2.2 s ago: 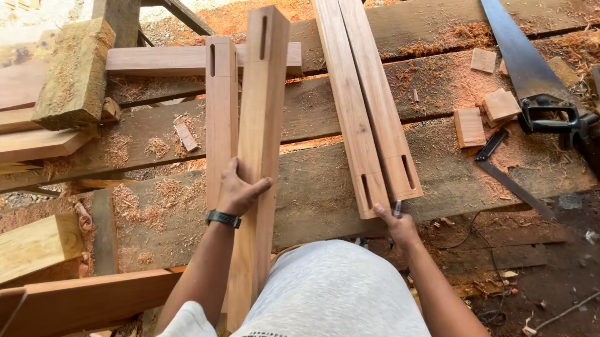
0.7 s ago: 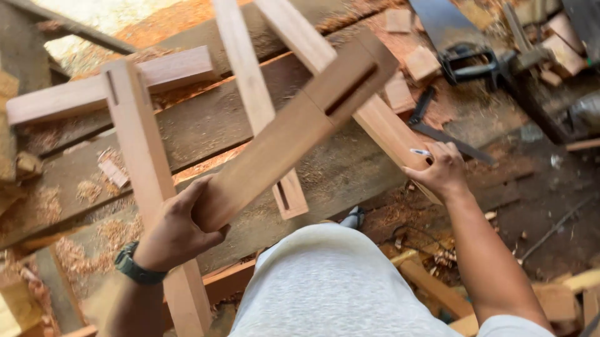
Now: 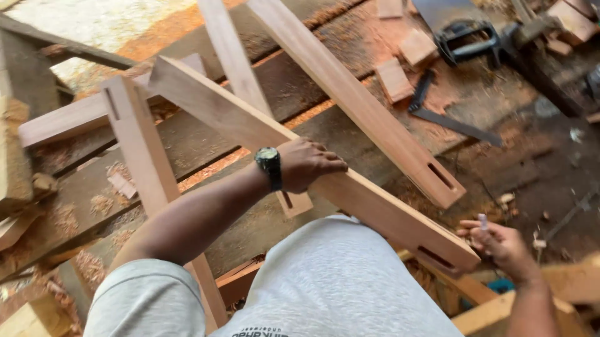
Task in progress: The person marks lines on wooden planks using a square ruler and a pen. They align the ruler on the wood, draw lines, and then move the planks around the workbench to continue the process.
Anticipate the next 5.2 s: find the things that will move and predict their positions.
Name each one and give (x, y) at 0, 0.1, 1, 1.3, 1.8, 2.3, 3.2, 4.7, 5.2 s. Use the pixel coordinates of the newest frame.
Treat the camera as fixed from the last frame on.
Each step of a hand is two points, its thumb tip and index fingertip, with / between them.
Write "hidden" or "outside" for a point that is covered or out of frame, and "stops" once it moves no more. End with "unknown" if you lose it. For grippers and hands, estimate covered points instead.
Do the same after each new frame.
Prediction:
mortised wooden plank: (314, 173) (320, 162) (347, 134) (339, 132) (336, 129) (336, 129) (336, 129) (327, 132) (336, 133)
mortised wooden plank: (352, 95) (352, 95) (352, 95) (352, 95) (352, 95) (352, 95) (352, 95) (323, 119) (334, 118)
mortised wooden plank: (247, 89) (247, 89) (247, 89) (247, 89) (250, 100) (231, 114) (274, 117) stops
metal try square with black handle: (433, 117) (433, 117) (433, 117) (433, 117) (433, 117) (433, 117) (538, 175) (485, 221) (473, 226)
white and blue pen: (484, 227) (478, 237) (449, 237) (444, 242) (500, 190) (478, 140) (518, 221) (466, 259) (455, 261)
left hand: (319, 173)/(347, 168) (326, 173)/(356, 164) (321, 141)/(354, 130) (319, 143)/(342, 112) (282, 122)/(232, 121) (257, 142)/(240, 143) (346, 89)/(332, 67) (259, 24)/(252, 40) unknown
right hand: (475, 228)/(463, 224) (470, 243)/(458, 235) (429, 233)/(433, 239) (437, 236)/(436, 234) (488, 189)/(483, 187) (471, 157)/(478, 136) (490, 210)/(487, 210) (448, 242)/(446, 258) (441, 244)/(437, 256)

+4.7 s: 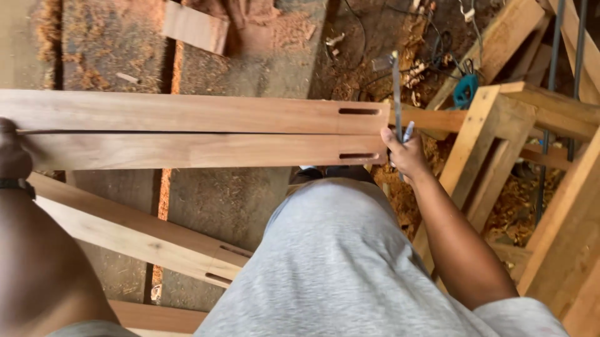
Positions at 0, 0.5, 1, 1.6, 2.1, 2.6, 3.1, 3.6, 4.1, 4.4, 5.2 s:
mortised wooden plank: (192, 150) (199, 147) (192, 146) (201, 148) (230, 142) (234, 142) (236, 143) (231, 151) (231, 153) (232, 153) (240, 150)
mortised wooden plank: (192, 113) (193, 112) (194, 110) (199, 112) (216, 112) (219, 113) (221, 113) (218, 116) (215, 113) (217, 113) (222, 113)
metal try square with black handle: (397, 86) (391, 98) (391, 94) (392, 96) (446, 141) (434, 148) (434, 150) (442, 148) (413, 154) (450, 155) (440, 153)
white and blue pen: (408, 134) (401, 144) (404, 142) (410, 147) (456, 178) (448, 182) (448, 185) (450, 199) (430, 208) (463, 192) (454, 187)
right hand: (384, 131)/(393, 148) (380, 138)/(385, 153) (381, 138)/(383, 138) (388, 141)/(387, 136) (443, 173)/(428, 180) (433, 180)/(420, 189) (431, 181)/(423, 195) (436, 195)/(428, 204) (427, 204)/(433, 212) (444, 188)/(434, 199) (436, 183)/(427, 194)

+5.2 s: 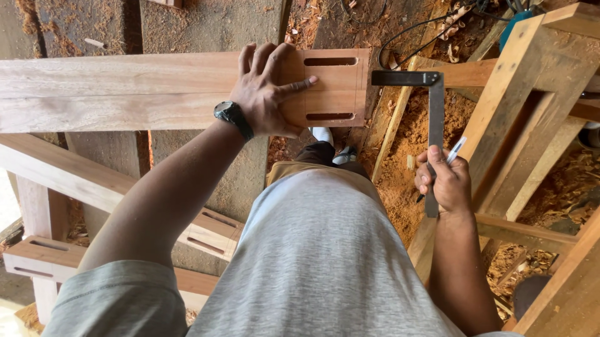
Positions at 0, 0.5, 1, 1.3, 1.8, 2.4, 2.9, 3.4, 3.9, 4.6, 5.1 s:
mortised wooden plank: (178, 73) (178, 75) (169, 75) (166, 76) (167, 74) (175, 75) (179, 76) (179, 76) stops
metal try square with black handle: (436, 110) (431, 111) (451, 106) (442, 93) (346, 78) stops
white and blue pen: (454, 153) (450, 152) (464, 148) (436, 141) (362, 125) (375, 132) (373, 132) (372, 130) (372, 130) (379, 87) (377, 85)
left hand: (298, 136)/(319, 79) (299, 136)/(319, 79) (306, 138)/(316, 79) (303, 136)/(309, 62) (303, 141)/(306, 42) (298, 141)/(328, 53) (310, 138)/(332, 51) (311, 138)/(347, 71) (308, 135)/(350, 70) (312, 139)/(349, 71) (314, 141)/(349, 70)
right hand: (431, 149)/(421, 162) (427, 150)/(417, 163) (441, 143)/(429, 153) (411, 137)/(400, 142) (339, 129)/(339, 142) (349, 130)/(353, 147) (349, 129)/(353, 149) (347, 129)/(354, 143) (347, 129)/(359, 145) (360, 92)/(360, 94) (370, 86)/(366, 96)

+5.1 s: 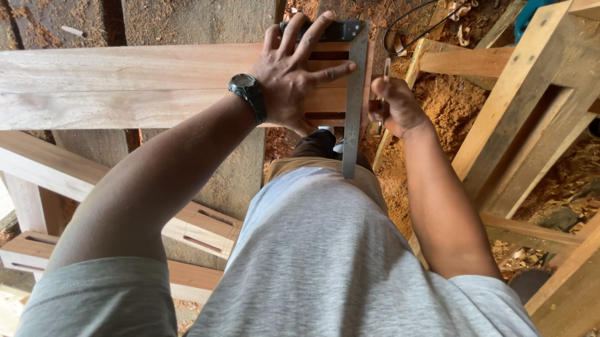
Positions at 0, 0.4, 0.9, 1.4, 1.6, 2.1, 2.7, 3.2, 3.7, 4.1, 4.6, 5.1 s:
mortised wooden plank: (171, 109) (172, 107) (171, 98) (201, 91) (198, 92) (176, 97) (171, 100) stops
mortised wooden plank: (171, 67) (173, 66) (173, 55) (202, 49) (200, 49) (176, 55) (171, 59) stops
white and blue pen: (385, 80) (452, 32) (427, 2) (395, 83) (384, 113) (407, 113) (427, 56) (379, 140) (382, 139) (383, 138) (384, 137) (397, 123)
right hand: (377, 81)/(373, 90) (445, 36)/(422, 45) (418, 13)/(399, 10) (388, 78)/(375, 76) (372, 109)/(370, 76) (392, 104)/(381, 84) (411, 46)/(405, 59) (356, 136)/(355, 132) (357, 135)/(355, 129) (358, 134)/(355, 130) (358, 133)/(355, 129) (379, 112)/(379, 120)

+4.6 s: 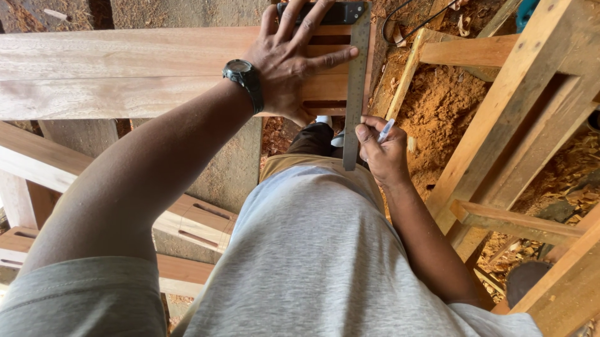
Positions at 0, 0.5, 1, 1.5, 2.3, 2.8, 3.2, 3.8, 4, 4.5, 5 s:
mortised wooden plank: (169, 96) (167, 97) (154, 99) (161, 97) (171, 99) (176, 97) (180, 99) (172, 98) (172, 97) (170, 94) (166, 97)
mortised wooden plank: (169, 52) (166, 53) (148, 55) (148, 53) (157, 53) (163, 51) stops
metal try square with black handle: (359, 56) (356, 56) (362, 59) (482, 57) (356, 89) (352, 81) (353, 81) stops
white and blue pen: (385, 131) (400, 116) outside (572, 90) (379, 131) (382, 117) (379, 124) (382, 125) (383, 123) (383, 122) (387, 118)
left hand: (306, 129)/(359, 50) (309, 133)/(354, 48) (310, 131)/(354, 54) (312, 128)/(354, 64) (316, 130)/(350, 75) (302, 146)/(356, 78) (307, 141)/(357, 79) stops
right hand: (358, 127)/(356, 123) (381, 105)/(380, 113) (362, 17)/(367, 12) (516, 70)/(505, 67) (344, 131)/(352, 137) (344, 115)/(366, 134) (344, 123)/(349, 129) (348, 121)/(350, 127) (348, 121)/(351, 126) (348, 121)/(353, 128) (367, 117)/(364, 130)

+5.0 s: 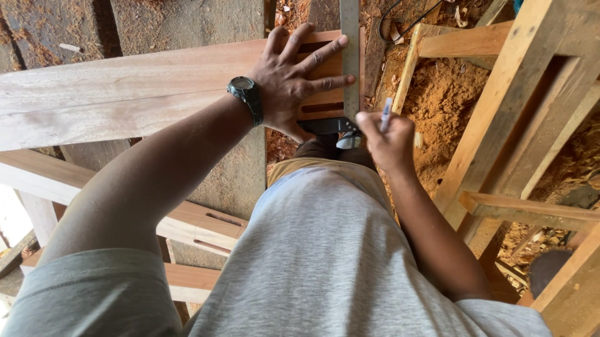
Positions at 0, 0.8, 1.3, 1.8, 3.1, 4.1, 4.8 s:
metal try square with black handle: (352, 80) (351, 81) (350, 82) (350, 81) (351, 81) (352, 81) (466, 95)
white and blue pen: (385, 115) (389, 110) (389, 110) (390, 109) (388, 135) (369, 123) (469, 146)
left hand: (309, 145)/(355, 79) (309, 147)/(355, 81) (307, 146)/(355, 81) (307, 146)/(355, 81) (308, 147)/(355, 81) (309, 147)/(355, 80) (323, 144)/(350, 60)
right hand: (366, 116)/(364, 128) (380, 108)/(379, 94) (380, 107)/(378, 94) (382, 106)/(379, 94) (378, 132)/(375, 118) (345, 129)/(351, 143) (444, 148)/(457, 157)

